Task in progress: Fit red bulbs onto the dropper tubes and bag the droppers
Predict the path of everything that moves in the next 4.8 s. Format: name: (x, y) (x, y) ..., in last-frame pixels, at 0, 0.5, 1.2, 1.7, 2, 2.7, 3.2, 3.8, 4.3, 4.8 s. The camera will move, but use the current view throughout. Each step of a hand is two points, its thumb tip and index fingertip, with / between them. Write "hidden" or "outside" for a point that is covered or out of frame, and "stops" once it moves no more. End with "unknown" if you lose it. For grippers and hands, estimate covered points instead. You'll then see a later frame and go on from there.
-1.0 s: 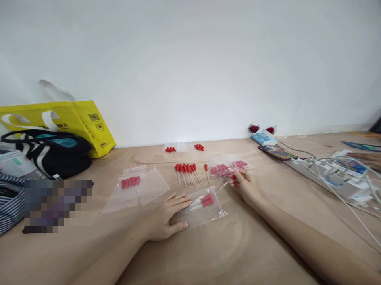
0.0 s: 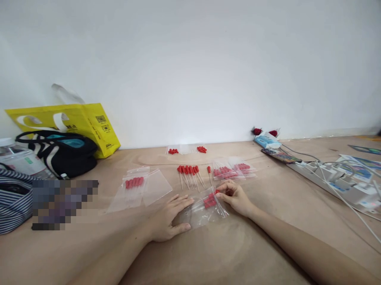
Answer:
red-bulb dropper: (211, 196) (202, 199) (201, 201) (201, 201) (201, 201) hidden hidden hidden hidden hidden
red-bulb dropper: (210, 175) (210, 175) (223, 181) (234, 186) (231, 189) (219, 204) (208, 210) stops
red-bulb dropper: (199, 174) (199, 174) (199, 174) (199, 174) (199, 174) (199, 174) (199, 174) (199, 174) (204, 167) (234, 185)
right hand: (217, 195)/(218, 193) (213, 196)/(207, 195) unknown

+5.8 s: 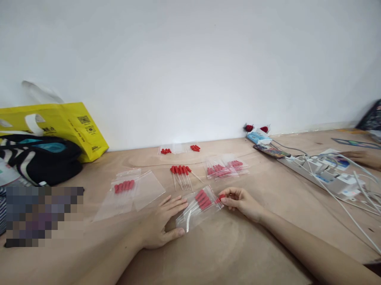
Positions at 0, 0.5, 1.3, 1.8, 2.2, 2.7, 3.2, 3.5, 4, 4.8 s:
clear zip bag of droppers: (199, 209) (198, 209) (198, 211) (198, 212) (198, 212) (174, 224) (136, 210) (116, 202) stops
clear zip bag: (148, 189) (148, 189) (148, 189) (148, 189) (148, 189) (148, 189) (148, 189) (150, 186) (152, 216) (198, 236)
red-bulb dropper: (214, 202) (205, 210) hidden hidden hidden hidden hidden hidden hidden hidden
red-bulb dropper: (194, 174) (194, 174) (194, 174) (194, 174) (194, 174) (194, 174) (194, 174) (194, 174) (194, 176) (223, 182)
right hand: (221, 200)/(221, 199) (218, 208)/(217, 208) (213, 215)/(219, 212) (211, 198)/(218, 204) (210, 197)/(213, 198) (199, 209)/(199, 200) (205, 205)/(207, 203) (206, 206)/(208, 206) (198, 180)/(195, 175) (221, 177)/(223, 165)

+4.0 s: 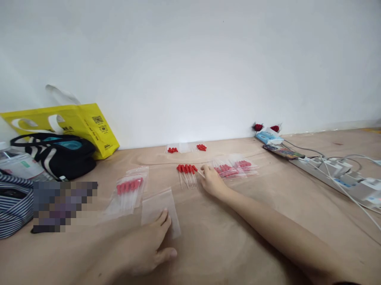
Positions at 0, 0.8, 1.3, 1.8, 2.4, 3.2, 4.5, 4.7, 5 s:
clear zip bag: (160, 212) (204, 235) (213, 218) (213, 216) (214, 214) (211, 208) (208, 211) stops
red-bulb dropper: (201, 174) (229, 181) (239, 187) (238, 187) (236, 187) (216, 204) (208, 209) stops
red-bulb dropper: (195, 176) (195, 176) (195, 176) (195, 176) (195, 176) (195, 176) (194, 175) (204, 167) (238, 184)
left hand: (173, 248)/(170, 217) (200, 277)/(211, 227) (206, 238)/(212, 209) (202, 235)/(210, 212) (203, 236)/(211, 211) (196, 226)/(202, 203) (196, 229)/(202, 210) stops
right hand: (204, 179)/(202, 173) (228, 177)/(230, 164) (239, 180)/(242, 172) (238, 181)/(241, 171) (238, 181)/(240, 174) (227, 202)/(227, 199) (188, 166)/(191, 167) (208, 155)/(208, 160) (247, 169)/(248, 172)

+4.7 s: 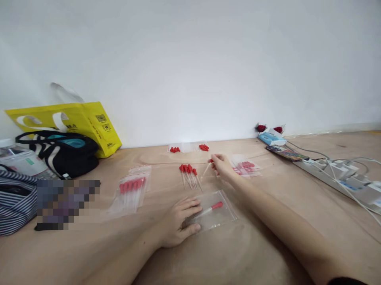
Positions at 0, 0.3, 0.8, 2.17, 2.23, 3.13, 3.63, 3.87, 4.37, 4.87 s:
red-bulb dropper: (207, 168) (243, 185) (243, 185) (214, 207) (213, 208) (211, 205) (211, 205) (211, 205) hidden hidden
red-bulb dropper: (197, 177) (197, 177) (197, 177) (197, 177) (197, 177) (227, 178) (241, 179) (238, 184) (234, 185) (229, 189)
right hand: (211, 155)/(211, 160) (252, 170)/(251, 173) (253, 171)/(253, 175) (223, 197)/(224, 201) (224, 197)/(226, 204) unknown

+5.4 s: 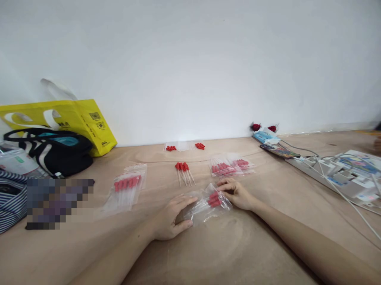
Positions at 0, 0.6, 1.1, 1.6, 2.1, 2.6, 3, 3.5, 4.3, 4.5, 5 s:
red-bulb dropper: (189, 173) (189, 173) (189, 171) (199, 169) (235, 176) (225, 185) (211, 196) (205, 201) hidden hidden hidden
red-bulb dropper: (186, 174) (186, 174) (186, 174) (186, 174) (186, 174) (186, 174) (186, 174) (186, 174) (206, 164) (228, 165) (232, 177)
right hand: (218, 193)/(215, 193) (219, 176)/(218, 178) (186, 171)/(187, 169) (195, 166)/(197, 160) (235, 171)/(240, 166) (228, 180)/(230, 180) (220, 196)/(216, 197) (216, 198)/(221, 205) (205, 164)/(205, 157) (230, 159)/(231, 151) (234, 172)/(237, 168)

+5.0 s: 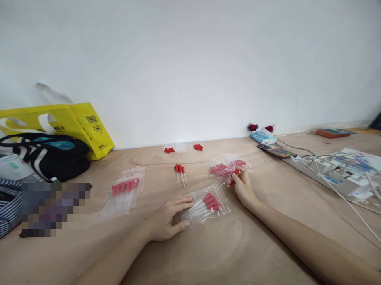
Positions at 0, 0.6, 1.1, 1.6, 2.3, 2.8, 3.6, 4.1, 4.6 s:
clear zip bag: (205, 207) (205, 207) (205, 206) (204, 205) (204, 205) (203, 202) (142, 190) stops
red-bulb dropper: (230, 178) (230, 178) (213, 189) (203, 197) (201, 200) hidden hidden hidden hidden
left hand: (188, 224)/(196, 206) (187, 225)/(196, 205) (187, 225)/(196, 204) (187, 224)/(195, 202) (187, 224)/(195, 202) (189, 217)/(195, 198) (150, 183)/(143, 182) (125, 173)/(119, 177) unknown
right hand: (232, 172)/(235, 168) (232, 173)/(236, 170) (218, 189)/(219, 185) (212, 191)/(211, 193) (213, 183)/(217, 189) (212, 186)/(215, 191) (213, 187)/(216, 190) (212, 189)/(214, 192) (211, 192)/(213, 194)

